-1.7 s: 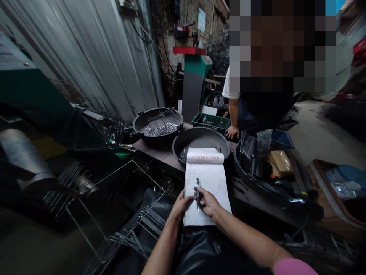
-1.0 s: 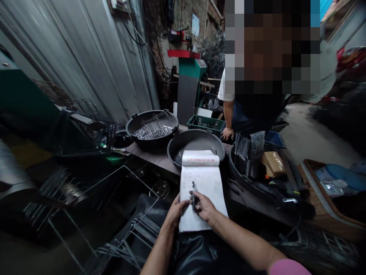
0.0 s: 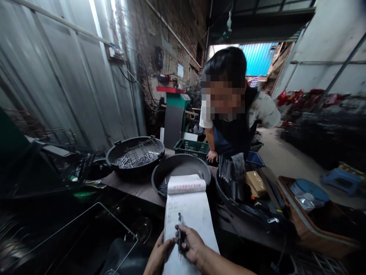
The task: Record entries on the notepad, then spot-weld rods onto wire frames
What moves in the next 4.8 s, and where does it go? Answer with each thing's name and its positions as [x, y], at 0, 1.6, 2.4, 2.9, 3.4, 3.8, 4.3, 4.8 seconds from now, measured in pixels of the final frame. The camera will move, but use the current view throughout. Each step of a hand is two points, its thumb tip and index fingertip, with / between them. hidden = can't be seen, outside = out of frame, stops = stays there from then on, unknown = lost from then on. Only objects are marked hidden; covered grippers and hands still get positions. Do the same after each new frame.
ballpoint pen: [180, 235] [182, 235] [200, 208] [197, 209] [196, 208] [196, 208] [200, 213] [195, 222]
right hand: [177, 225]/[178, 228] [179, 227]/[181, 231] [189, 207]/[194, 208] [183, 206]/[185, 209] [182, 206]/[184, 208] [183, 205]/[185, 208] [188, 206]/[188, 205] [185, 216]/[185, 212]

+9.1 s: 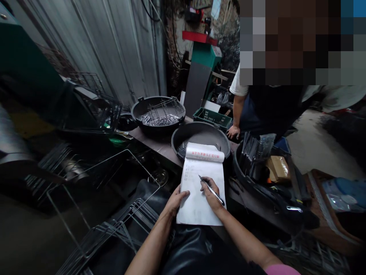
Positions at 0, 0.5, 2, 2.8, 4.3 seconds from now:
right hand: [203, 182]/[202, 179] [197, 183]/[196, 177] [198, 184]/[197, 179] [199, 185]/[198, 179] [201, 175]/[201, 178]

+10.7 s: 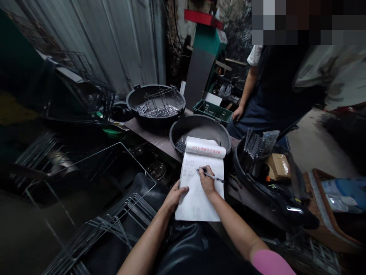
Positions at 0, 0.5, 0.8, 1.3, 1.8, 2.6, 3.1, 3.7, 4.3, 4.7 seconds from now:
ballpoint pen: [210, 176] [210, 175] [210, 176] [210, 176] [210, 175] [228, 183] [237, 176] [229, 175] [229, 174] [228, 168]
right hand: [200, 168]/[201, 171] [200, 168]/[200, 172] [200, 168]/[201, 172] [200, 168]/[201, 172] [200, 168]/[201, 172] [222, 172]/[215, 173] [232, 173]/[231, 171] [225, 178]/[223, 178] [223, 177]/[221, 178] [224, 168]/[225, 164]

